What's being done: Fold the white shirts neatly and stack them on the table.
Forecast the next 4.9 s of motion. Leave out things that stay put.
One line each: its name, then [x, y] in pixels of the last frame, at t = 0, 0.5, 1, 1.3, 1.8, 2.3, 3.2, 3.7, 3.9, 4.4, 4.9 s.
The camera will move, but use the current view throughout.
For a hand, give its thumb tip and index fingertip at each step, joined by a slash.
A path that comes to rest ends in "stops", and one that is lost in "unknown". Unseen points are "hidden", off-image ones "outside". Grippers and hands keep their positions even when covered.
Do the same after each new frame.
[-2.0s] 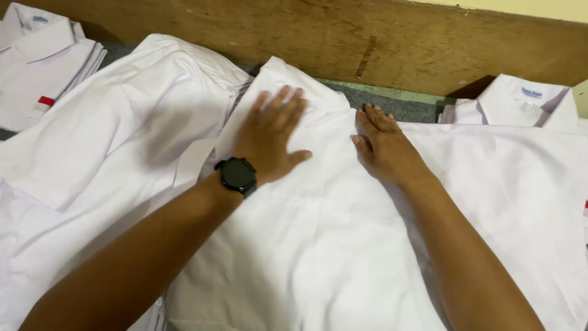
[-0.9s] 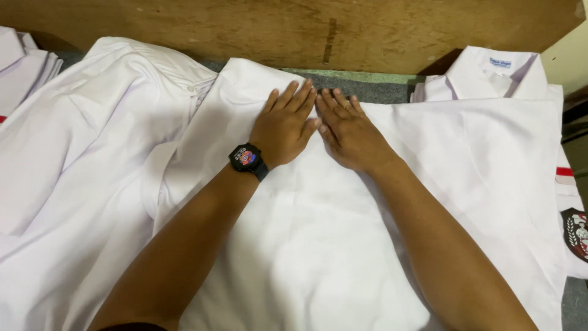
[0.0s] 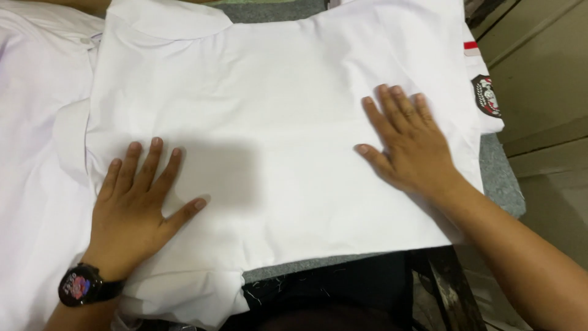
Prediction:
white short-sleeved shirt: [280, 138] [286, 143] [286, 139] [283, 138] [280, 139] [279, 144] [271, 148] [265, 157] [268, 153] [261, 144] [270, 136]
left hand: [201, 205]/[178, 151] [257, 242]/[230, 187] [252, 243]/[229, 189] [251, 239]/[229, 190] [245, 241]/[225, 190] [247, 241]/[226, 189] [241, 238]/[219, 187] [264, 240]/[250, 191] [234, 216]/[218, 167] [142, 225]/[93, 178] [150, 230]/[79, 179]
right hand: [357, 146]/[366, 95] [359, 241]/[369, 188] [479, 210]/[501, 179] [427, 170]/[429, 162] [495, 163]/[495, 179] [452, 229]/[516, 201] [345, 214]/[372, 161] [339, 227]/[360, 174] [266, 226]/[273, 175] [297, 199]/[323, 157] [140, 186]/[124, 171]

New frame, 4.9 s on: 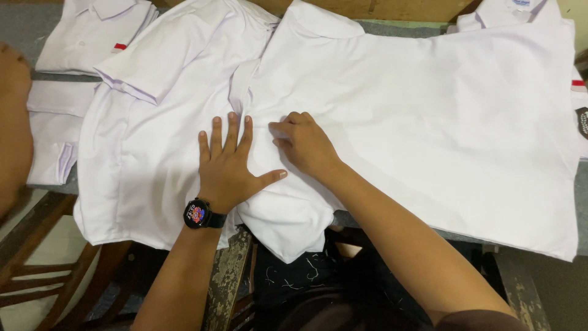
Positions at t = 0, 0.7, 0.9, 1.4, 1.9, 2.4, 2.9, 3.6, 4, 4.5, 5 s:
left hand: [286, 173]/[248, 121] [276, 163]/[248, 121] [235, 145]/[218, 113] [237, 88]/[239, 92] [255, 93]/[235, 65] [295, 88]/[266, 63] [294, 82]/[270, 55] [297, 83]/[273, 55] [256, 63]/[239, 66] [247, 68]/[233, 68] [247, 56]/[249, 55]
right hand: [280, 141]/[272, 127] [295, 174]/[300, 173] [363, 197]/[361, 168] [445, 198]/[453, 171] [447, 197]/[454, 170] [442, 197]/[450, 166] outside [551, 158]/[531, 158] [562, 145]/[566, 157] [581, 133]/[573, 145] [581, 108]/[574, 121]

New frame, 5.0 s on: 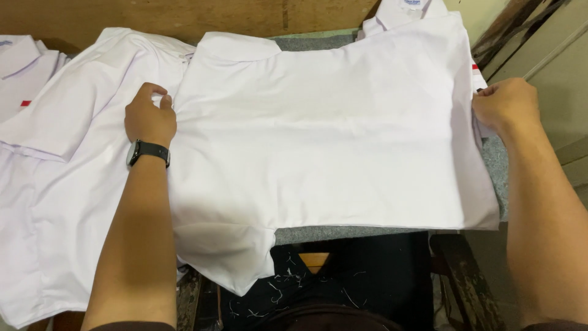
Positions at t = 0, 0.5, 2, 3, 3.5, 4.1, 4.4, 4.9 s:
white short-sleeved shirt: [322, 133] [322, 139] [311, 140] [309, 157] [305, 158] [297, 159] [299, 163] [304, 166]
left hand: [162, 99]/[165, 98] [194, 73]/[186, 93] [264, 146]/[252, 106] [193, 247]/[190, 203] [255, 249]/[250, 204] [246, 249]/[246, 211] [160, 279]/[184, 247] [170, 275]/[181, 252]
right hand: [479, 98]/[476, 110] [456, 74]/[467, 93] [407, 108]/[439, 78] [427, 235]/[451, 203] [339, 229]/[340, 226] [325, 310]/[321, 290] [424, 279]/[422, 244] unknown

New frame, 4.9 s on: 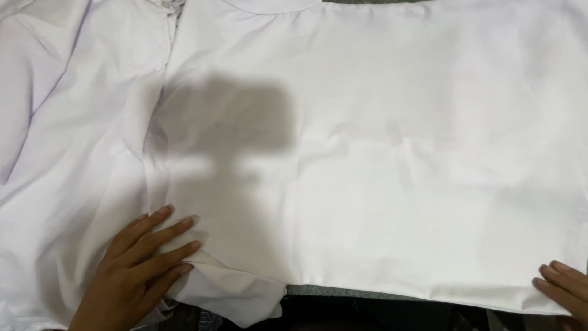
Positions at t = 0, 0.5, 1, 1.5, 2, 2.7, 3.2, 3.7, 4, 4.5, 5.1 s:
white short-sleeved shirt: [358, 145] [361, 151] [367, 149] [372, 107] [373, 102] [377, 110] [371, 113] [364, 111] [367, 110] [368, 112] [372, 116]
left hand: [186, 267]/[199, 243] [158, 272]/[190, 253] [194, 293]/[207, 248] [169, 137]/[173, 124] [189, 93]/[178, 85] [192, 152]/[127, 111] [192, 147]/[170, 115] [354, 258]/[361, 183] [356, 257]/[369, 191] [347, 175]/[351, 114] [167, 187]/[155, 174]

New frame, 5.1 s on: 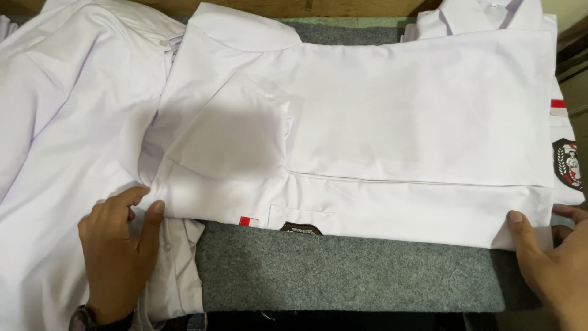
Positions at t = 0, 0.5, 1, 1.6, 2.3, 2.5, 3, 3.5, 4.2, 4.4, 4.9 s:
white short-sleeved shirt: [349, 140] [347, 138] [348, 150] [341, 149] [331, 147] [333, 148] [349, 154] [330, 162] [343, 149] [340, 146] [339, 140]
left hand: [160, 207]/[149, 195] [167, 190]/[138, 221] [189, 223]/[168, 207] [340, 292]/[340, 221] [342, 288]/[342, 218] [344, 288]/[344, 218] [171, 218]/[156, 212] [172, 221]/[155, 220] [299, 203]/[251, 137] [296, 200]/[249, 135] [297, 195]/[266, 132]
right hand: [516, 215]/[556, 211] [523, 208]/[523, 235] [522, 213]/[572, 204] [450, 234]/[510, 201] [406, 240]/[437, 187] [479, 233]/[526, 194] [340, 277]/[347, 203] [284, 280]/[271, 218] [303, 144]/[282, 139] [283, 139]/[293, 144] [304, 134]/[294, 124]

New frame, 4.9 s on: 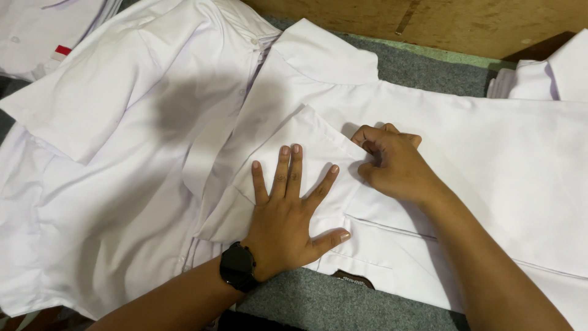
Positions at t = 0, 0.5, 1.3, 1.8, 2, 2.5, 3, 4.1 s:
white short-sleeved shirt: [404, 188] [399, 188] [410, 193] [414, 202] [416, 202] [425, 197] [422, 198] [426, 204]
left hand: [348, 236]/[330, 164] [349, 234]/[298, 155] [329, 243]/[283, 173] [330, 234]/[289, 166] [322, 236]/[296, 166] [289, 152]/[284, 129] [281, 163]/[293, 148] [324, 249]/[332, 193]
right hand: [363, 170]/[356, 158] [298, 209]/[301, 155] [285, 191]/[281, 139] [310, 174]/[317, 122] [320, 202]/[327, 153] [358, 196]/[382, 191] [357, 208]/[365, 191] [332, 237]/[350, 173]

